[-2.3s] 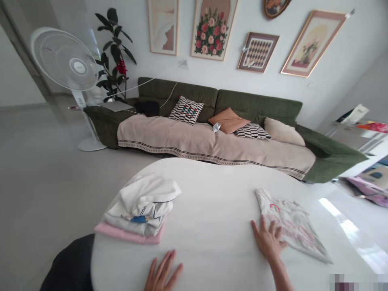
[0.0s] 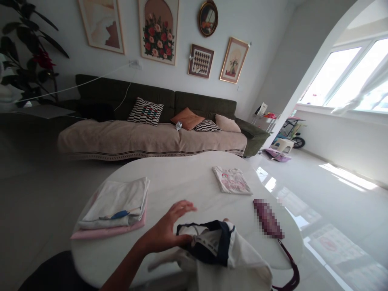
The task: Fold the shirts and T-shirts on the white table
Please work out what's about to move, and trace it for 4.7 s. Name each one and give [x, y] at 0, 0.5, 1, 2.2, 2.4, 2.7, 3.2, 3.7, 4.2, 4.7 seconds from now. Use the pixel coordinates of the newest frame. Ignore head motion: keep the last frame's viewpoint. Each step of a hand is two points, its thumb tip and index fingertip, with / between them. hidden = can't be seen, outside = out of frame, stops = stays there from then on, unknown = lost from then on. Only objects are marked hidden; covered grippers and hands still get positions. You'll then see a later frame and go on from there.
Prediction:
white number 7 jersey with navy collar: [221, 257] [215, 236] [207, 217] [186, 182] [187, 169] [192, 168] [213, 199] [187, 215] [191, 217] [193, 216]
left hand: [192, 235]/[195, 208] [194, 233]/[192, 212] [184, 176]/[185, 180] [202, 124]/[199, 128] [194, 121]/[188, 128] [172, 116]/[165, 123] [157, 132]/[148, 135] [172, 177]/[172, 171] [163, 186]/[164, 182] [159, 177]/[155, 177]

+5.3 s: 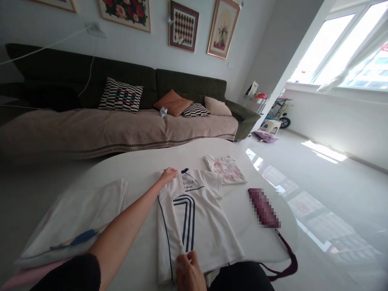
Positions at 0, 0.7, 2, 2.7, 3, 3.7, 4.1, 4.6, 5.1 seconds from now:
white number 7 jersey with navy collar: [195, 222] [192, 219] [181, 225] [180, 224] [180, 224] [176, 247] [177, 214] [177, 204] [179, 226]
right hand: [184, 269]/[177, 259] [217, 183]/[219, 184] [207, 258]/[202, 259] [187, 274]/[188, 244] [211, 270]/[200, 252] [215, 284]/[205, 277] [191, 190]/[189, 191] [194, 182]/[195, 179] [178, 272]/[168, 257]

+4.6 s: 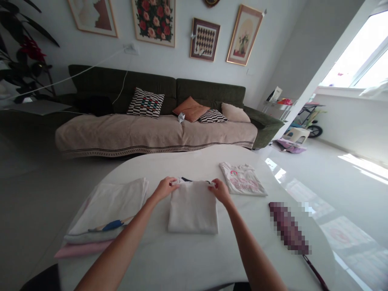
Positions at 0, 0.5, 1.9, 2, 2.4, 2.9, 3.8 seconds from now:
white number 7 jersey with navy collar: [193, 207] [197, 229] [214, 241] [227, 226] [249, 175] [247, 183] [247, 183]
white T-shirt with blue graphic: [109, 208] [109, 208] [109, 208] [109, 208] [109, 208] [115, 209] outside
left hand: [178, 186]/[178, 182] [161, 202]/[169, 192] [192, 234]/[188, 219] [207, 219]/[204, 205] [234, 178]/[222, 170] [121, 202]/[116, 198] outside/[216, 272]
right hand: [211, 187]/[211, 185] [195, 274]/[186, 257] [233, 238]/[232, 233] [245, 225]/[244, 221] [258, 177]/[264, 170] [234, 192]/[237, 187] [227, 273]/[215, 264]

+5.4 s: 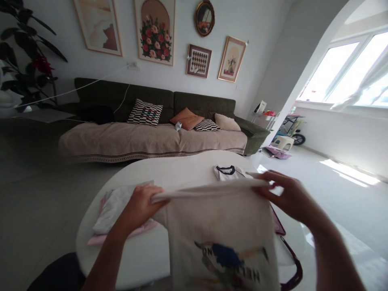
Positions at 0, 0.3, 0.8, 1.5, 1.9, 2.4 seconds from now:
white T-shirt with blue graphic: [221, 238] [204, 161] [191, 215] stops
left hand: [170, 196]/[165, 201] [162, 156]/[163, 155] [163, 244]/[169, 233] [191, 209]/[189, 197] [186, 204]/[185, 195] [181, 197]/[178, 187]
right hand: [258, 190]/[256, 187] [246, 162]/[245, 160] [231, 238]/[229, 237] [210, 220]/[214, 209] [214, 222]/[215, 212] [201, 191]/[203, 184]

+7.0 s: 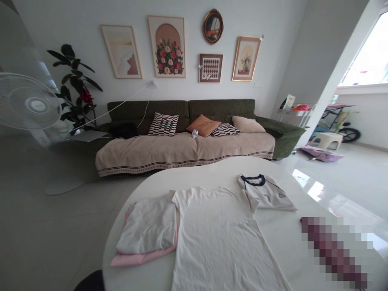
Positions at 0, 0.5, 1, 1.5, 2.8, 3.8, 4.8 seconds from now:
white T-shirt with blue graphic: [219, 238] [219, 238] [219, 238] [219, 238] [226, 235] [242, 236] [236, 225]

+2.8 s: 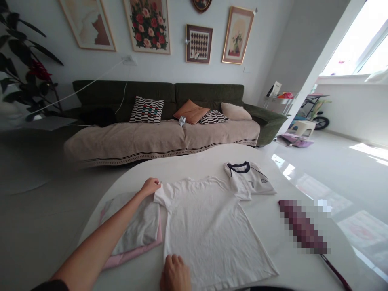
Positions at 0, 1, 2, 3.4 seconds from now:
white T-shirt with blue graphic: [209, 230] [226, 230] [220, 218] [209, 228]
left hand: [160, 185]/[157, 187] [185, 199]/[182, 190] [189, 210]/[188, 198] [196, 218]/[195, 205]
right hand: [166, 280]/[162, 271] [215, 273]/[212, 266] [201, 189]/[200, 181] [218, 230]/[217, 223]

